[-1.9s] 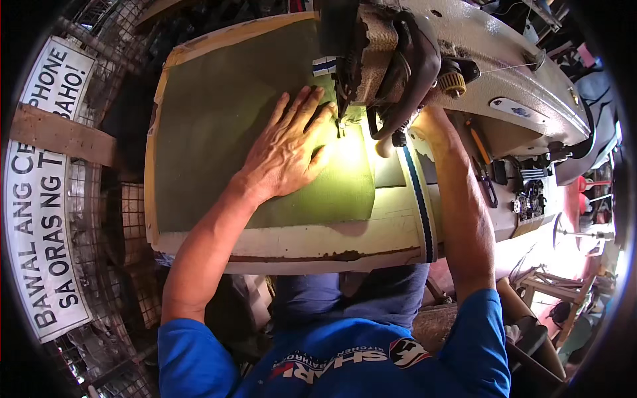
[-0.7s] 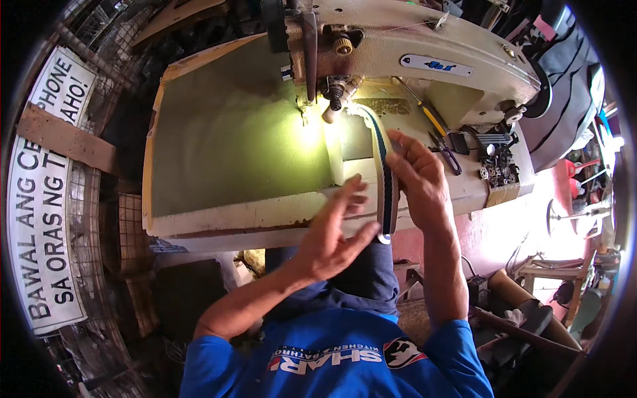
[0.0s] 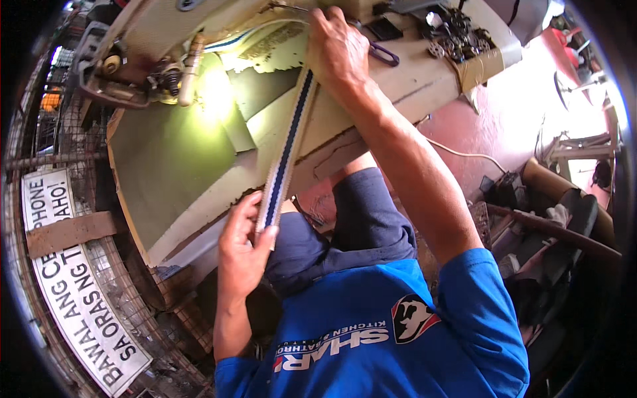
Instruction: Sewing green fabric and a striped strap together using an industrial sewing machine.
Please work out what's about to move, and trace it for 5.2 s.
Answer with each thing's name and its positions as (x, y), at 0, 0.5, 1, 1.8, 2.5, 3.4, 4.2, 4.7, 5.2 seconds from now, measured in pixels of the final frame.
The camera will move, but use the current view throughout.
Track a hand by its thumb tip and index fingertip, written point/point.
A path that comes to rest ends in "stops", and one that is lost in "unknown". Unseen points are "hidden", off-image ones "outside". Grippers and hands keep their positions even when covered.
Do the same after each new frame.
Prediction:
blue and white striped strap: (309, 70) (342, 46) (348, 43) (303, 17) (306, 21) (312, 26) (307, 25) (292, 22) (276, 25)
left hand: (273, 226)/(258, 192) (280, 152)/(271, 140) (263, 145)/(265, 135) (195, 126)/(204, 111) (187, 131)/(202, 118) (181, 140)/(197, 131) (195, 134)/(197, 122) (198, 124)/(205, 122) (204, 125)/(209, 124)
right hand: (314, 36)/(316, 23) (315, 170)/(303, 152) (299, 178)/(290, 160) (229, 120)/(233, 102) (212, 114)/(222, 107) (204, 126)/(214, 124) (206, 126)/(217, 128) (211, 127)/(224, 120) (233, 131)/(222, 100)

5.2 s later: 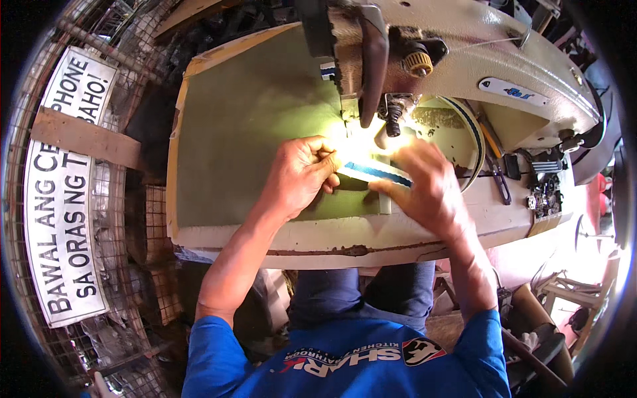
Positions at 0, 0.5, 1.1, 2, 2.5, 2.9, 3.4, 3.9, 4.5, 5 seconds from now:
blue and white striped strap: (474, 129) (470, 125) (471, 120) (476, 128) (480, 131) (443, 158) (448, 153) (451, 155) (459, 150) (464, 144)
left hand: (343, 153)/(347, 155) (356, 183)/(355, 174) (348, 144)/(344, 149) (341, 148)/(347, 141) (335, 166)/(345, 152) (335, 171)/(342, 158) (331, 171)/(340, 155) (333, 171)/(339, 153) (327, 165)/(338, 147) (319, 154)/(333, 141)
right hand: (377, 185)/(389, 152) (371, 203)/(368, 190) (388, 160)/(388, 148) (373, 159)/(370, 147) (371, 166)/(366, 148) (368, 171)/(366, 159) (363, 168)/(358, 156) (370, 174)/(361, 156) (362, 162)/(357, 147) (377, 165)/(364, 153)

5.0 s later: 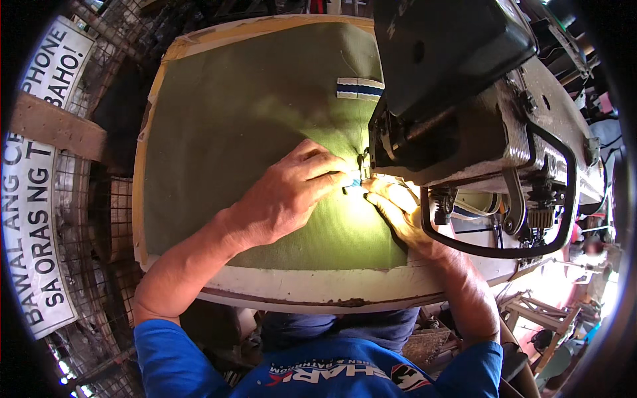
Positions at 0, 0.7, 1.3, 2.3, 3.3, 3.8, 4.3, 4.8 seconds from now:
blue and white striped strap: (483, 209) (479, 214) (481, 218) (480, 221) (493, 207) stops
left hand: (321, 191)/(342, 179) (335, 205)/(349, 190) (347, 200)/(353, 185) (341, 194)/(352, 184) (330, 197)/(354, 184) (336, 204)/(353, 189) stops
right hand: (382, 207)/(371, 192) (392, 207)/(383, 191) (400, 206)/(399, 194) (391, 206)/(398, 204) (384, 194)/(391, 193) (384, 196)/(390, 188) (383, 196)/(390, 195) (383, 197)/(389, 195)

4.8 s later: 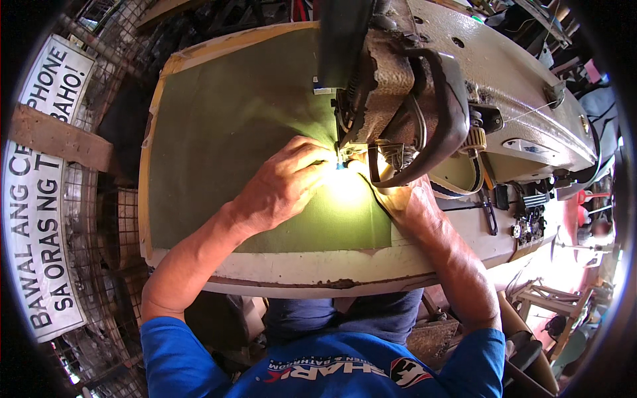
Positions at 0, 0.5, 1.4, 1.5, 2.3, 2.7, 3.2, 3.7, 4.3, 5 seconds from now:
green fabric panel: (265, 134) (264, 136) (266, 141) (266, 141) (265, 134) (259, 130) (265, 131) (265, 131) (312, 245) (300, 224)
blue and white striped strap: (477, 179) (476, 179) (476, 172) (476, 171) (476, 168) (477, 168) (475, 169) (474, 167) (313, 79) (306, 68)
left hand: (320, 185)/(332, 170) (321, 191)/(332, 172) (318, 198)/(328, 177) (318, 198)/(328, 176) (317, 184)/(329, 163) (321, 180)/(333, 160) (315, 181)/(333, 155) (311, 172)/(326, 149) (334, 200)/(337, 174) (314, 175)/(329, 161)
right hand: (365, 181)/(370, 178) (373, 188)/(376, 187) (371, 186)/(374, 180) (371, 186)/(374, 180) (375, 185)/(380, 176) (603, 131)/(605, 112) (587, 114)/(581, 93) (566, 179)/(570, 177) (381, 234)/(381, 214) (352, 206)/(354, 181)

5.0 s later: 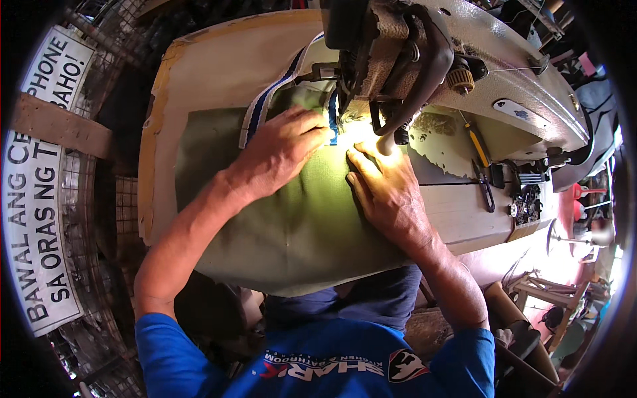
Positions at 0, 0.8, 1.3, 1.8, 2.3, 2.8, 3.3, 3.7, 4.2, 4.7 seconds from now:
green fabric panel: (301, 197) (300, 193) (304, 193) (303, 191) (305, 187) (305, 184) (308, 188) (313, 199) (395, 225) (396, 192)
blue and white striped strap: (309, 48) (310, 43) (312, 42) (311, 36) (313, 31) (314, 28) (313, 27) (307, 24) (262, 41) (173, 167)
left hand: (315, 149)/(329, 135) (317, 149)/(333, 140) (318, 150)/(342, 141) (320, 153)/(341, 139) (316, 139)/(336, 130) (316, 136)/(335, 128) (320, 134)/(337, 125) (326, 136)/(336, 125) (326, 155)/(334, 137) (323, 162)/(333, 142)
right hand: (352, 179)/(354, 154) (355, 180)/(352, 151) (357, 176)/(351, 145) (362, 174)/(355, 148) (548, 177)/(555, 151) (581, 119)/(579, 95) (585, 139)/(579, 137) (511, 237)/(500, 229) (503, 230)/(509, 217) (459, 121)/(455, 98)

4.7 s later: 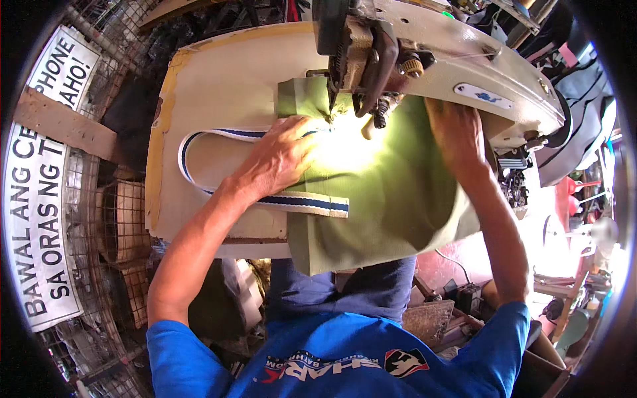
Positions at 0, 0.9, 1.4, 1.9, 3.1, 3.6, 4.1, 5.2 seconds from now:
green fabric panel: (383, 179) (387, 172) (381, 160) (383, 163) (375, 166) (337, 108) (327, 110) (320, 97)
blue and white striped strap: (183, 159) (183, 158) (180, 153) (179, 152) (180, 168) (336, 278) (353, 261) (361, 261)
left hand: (317, 155)/(326, 138) (314, 155)/(331, 133) (312, 150)/(325, 130) (313, 144)/(324, 120) (324, 81)/(320, 72) (268, 154)/(275, 127) (319, 156)/(324, 138) (326, 164)/(326, 128)
right hand: (437, 114)/(432, 93) (350, 170)/(342, 142) (351, 175)/(347, 145) (575, 94)/(570, 78) (455, 212)/(474, 198) (405, 103)/(400, 91) (357, 167)/(355, 147) (517, 154)/(525, 129)

